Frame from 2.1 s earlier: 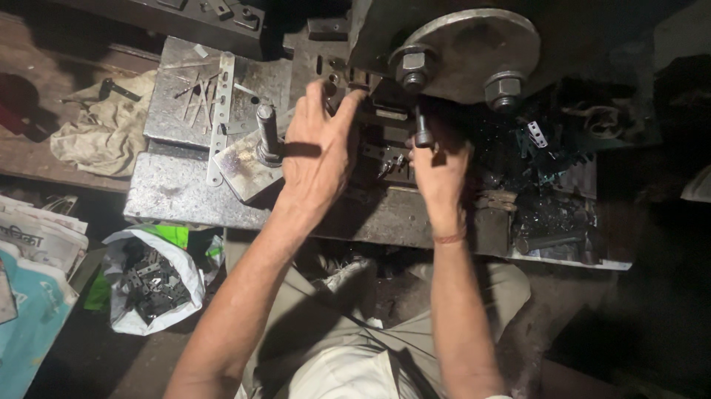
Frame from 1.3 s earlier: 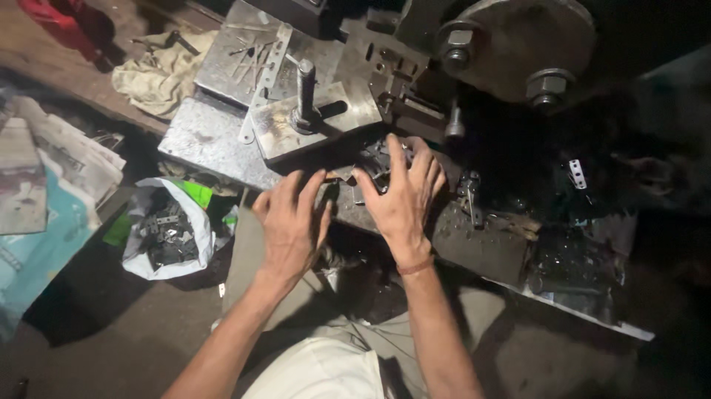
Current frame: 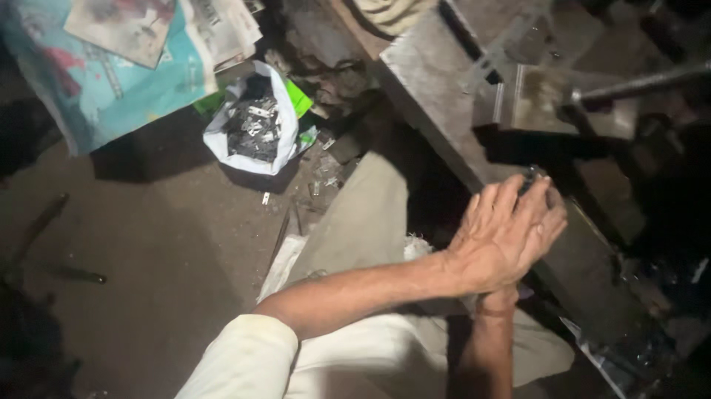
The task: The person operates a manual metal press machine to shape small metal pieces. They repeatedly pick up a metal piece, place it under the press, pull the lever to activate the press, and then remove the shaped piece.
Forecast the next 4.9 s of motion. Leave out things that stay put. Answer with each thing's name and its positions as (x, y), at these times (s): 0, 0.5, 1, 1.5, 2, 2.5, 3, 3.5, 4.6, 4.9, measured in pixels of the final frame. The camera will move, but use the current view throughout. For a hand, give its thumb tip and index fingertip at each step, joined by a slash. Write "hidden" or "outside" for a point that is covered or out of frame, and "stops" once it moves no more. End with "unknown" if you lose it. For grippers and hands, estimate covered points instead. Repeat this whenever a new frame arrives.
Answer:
bunch of small punched metal pieces: (531, 180) (277, 90) hidden hidden hidden hidden hidden hidden hidden hidden
small perforated metal strip: (616, 266) (616, 266) (616, 266) (616, 266) (610, 298) (582, 271) (596, 239) (681, 270) (677, 231) (676, 219)
left hand: (539, 231)/(541, 180) (302, 117)/(294, 100) (284, 181)/(284, 171) (432, 229)/(449, 223) (578, 315)/(588, 290) (637, 293)/(640, 270) (661, 247)/(668, 224) (695, 217)/outside (695, 196)/outside (676, 208)/outside
right hand: (479, 215)/(510, 191) (298, 122)/(289, 87) (415, 208)/(419, 193) (575, 345)/(588, 342) (644, 338)/(659, 339) (623, 322)/(638, 312) (636, 279)/(655, 270) outside outside/(701, 250) outside

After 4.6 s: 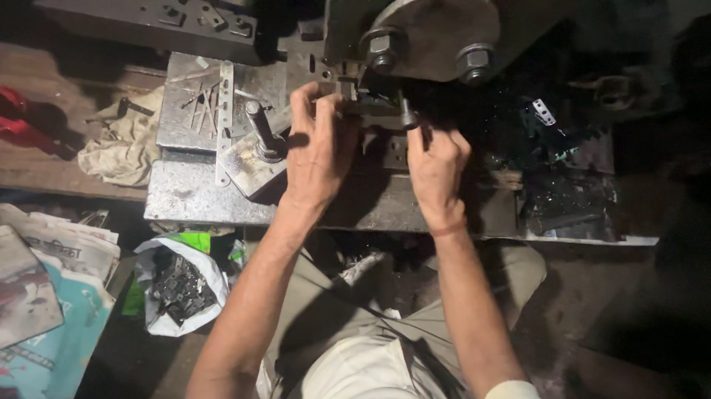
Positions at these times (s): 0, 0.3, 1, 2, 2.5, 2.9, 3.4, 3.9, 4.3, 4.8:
small perforated metal strip: (403, 133) (393, 129) (386, 108) hidden hidden (362, 159) stops
small perforated metal strip: hidden hidden hidden hidden hidden hidden hidden (459, 164) (412, 222) (419, 219)
left hand: (356, 123)/(340, 94) (358, 137)/(345, 91) (345, 126)/(344, 96) (342, 130)/(349, 83) (341, 121)/(345, 74) (360, 201)/(359, 180) (361, 197)/(359, 183) (361, 191)/(354, 180) (419, 227)/(420, 218) (377, 197)/(365, 161)
right hand: (413, 124)/(417, 134) (418, 142)/(416, 138) (417, 121)/(423, 118) (412, 120)/(409, 118) (414, 116)/(415, 107) (438, 207)/(449, 191) (449, 162)/(464, 152) (478, 182)/(470, 179) (430, 249)/(435, 232) (423, 222)/(428, 209)

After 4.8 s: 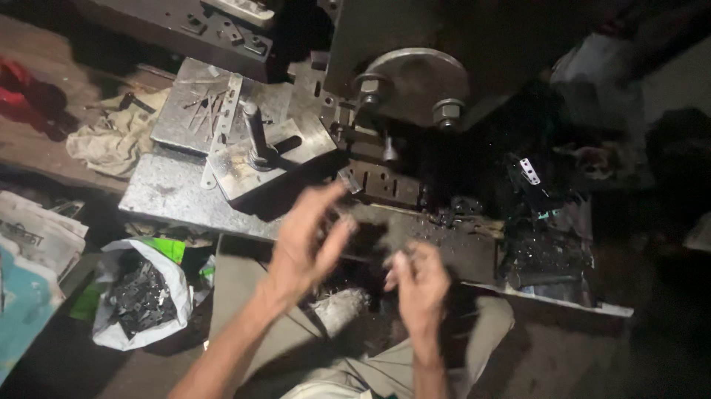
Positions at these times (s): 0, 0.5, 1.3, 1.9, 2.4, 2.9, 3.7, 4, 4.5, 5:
small perforated metal strip: (394, 255) (393, 217) (390, 151) (377, 132) hidden hidden hidden hidden hidden hidden
small perforated metal strip: hidden hidden hidden hidden hidden hidden hidden (475, 215) (417, 244) (378, 247)
left hand: (350, 225)/(342, 187) (321, 146)/(348, 99) (334, 137)/(335, 112) (326, 138)/(330, 106) (320, 143)/(343, 106) (322, 140)/(338, 104) (322, 214)/(324, 198) (324, 210)/(326, 198) (357, 223)/(348, 202) (369, 241)/(366, 225)
right hand: (397, 258)/(404, 246) (406, 153)/(415, 146) (407, 166)/(405, 164) (414, 155)/(427, 149) (403, 139)/(408, 142) (400, 153)/(399, 152) (476, 227)/(490, 217) (466, 209)/(476, 204) (419, 238)/(425, 235) (386, 265)/(388, 253)

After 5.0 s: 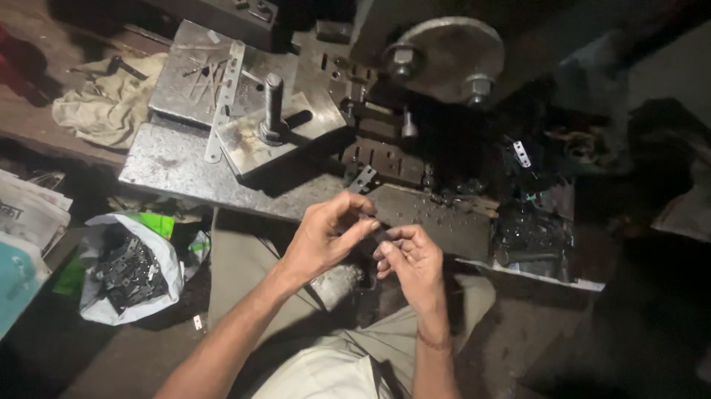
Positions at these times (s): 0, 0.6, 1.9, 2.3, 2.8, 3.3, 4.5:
small perforated metal strip: (379, 231) hidden (389, 179) (384, 116) hidden hidden hidden
left hand: (373, 225)/(370, 208) (335, 130)/(368, 82) (369, 170)/(365, 163) (346, 132)/(352, 89) (336, 127)/(358, 92) (333, 127)/(356, 88) (328, 182)/(324, 179)
right hand: (385, 247)/(387, 236) (421, 148)/(433, 155) (410, 182)/(411, 170) (420, 146)/(439, 136) (414, 138)/(424, 129) (417, 137)/(418, 130) (451, 193)/(461, 188)

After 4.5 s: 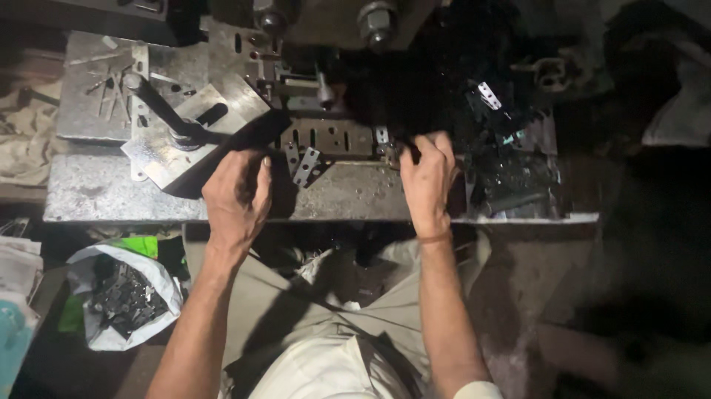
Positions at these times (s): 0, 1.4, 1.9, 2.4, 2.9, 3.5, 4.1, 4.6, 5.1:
small perforated metal strip: (411, 150) (349, 89) (356, 94) (362, 99) (321, 159) (314, 89) hidden hidden hidden
left hand: (265, 161)/(260, 159) (251, 109)/(273, 57) (254, 106)/(267, 56) (252, 120)/(245, 89) (300, 168)/(296, 142) (256, 119)/(250, 74) (260, 107)/(269, 65) (254, 111)/(263, 64) (260, 145)/(263, 109)
right hand: (405, 147)/(414, 139) (344, 111)/(354, 107) (341, 94)/(353, 102) (365, 105)/(365, 102) (349, 168)/(342, 153) (360, 102)/(376, 96) (352, 99)/(349, 92) (342, 99)/(343, 101) (350, 147)/(358, 147)

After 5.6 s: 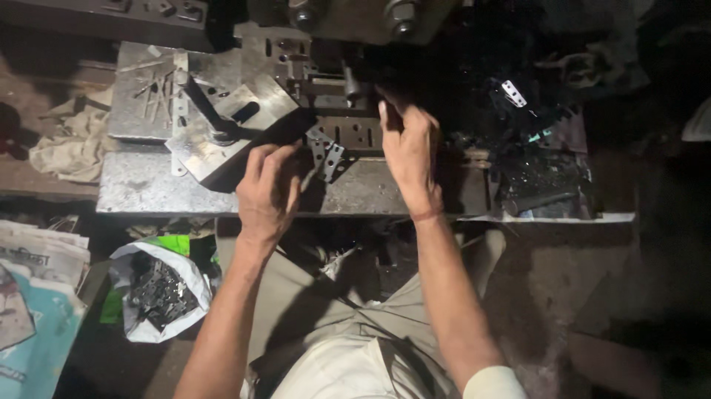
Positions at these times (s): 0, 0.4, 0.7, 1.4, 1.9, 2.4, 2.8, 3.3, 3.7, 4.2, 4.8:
small perforated metal strip: hidden hidden hidden hidden (394, 128) (397, 131) (413, 114) (410, 186) (347, 196) (387, 131) (387, 91)
left hand: (294, 175)/(290, 146) (295, 174)/(288, 149) (294, 171)/(284, 147) (293, 173)/(285, 146) (285, 170)/(283, 144) (289, 174)/(284, 148) (292, 176)/(279, 148) (292, 173)/(281, 150) (342, 199)/(336, 184) (294, 143)/(274, 107) (299, 94)/(294, 62)
right hand: (386, 107)/(390, 99) (373, 97)/(377, 86) (372, 105)/(376, 88) (364, 98)/(371, 82) (430, 179)/(437, 166) (398, 140)/(408, 135) (414, 131)/(420, 130) (412, 182)/(415, 177) (359, 219)/(365, 210) (392, 154)/(395, 142) (392, 103)/(397, 111)

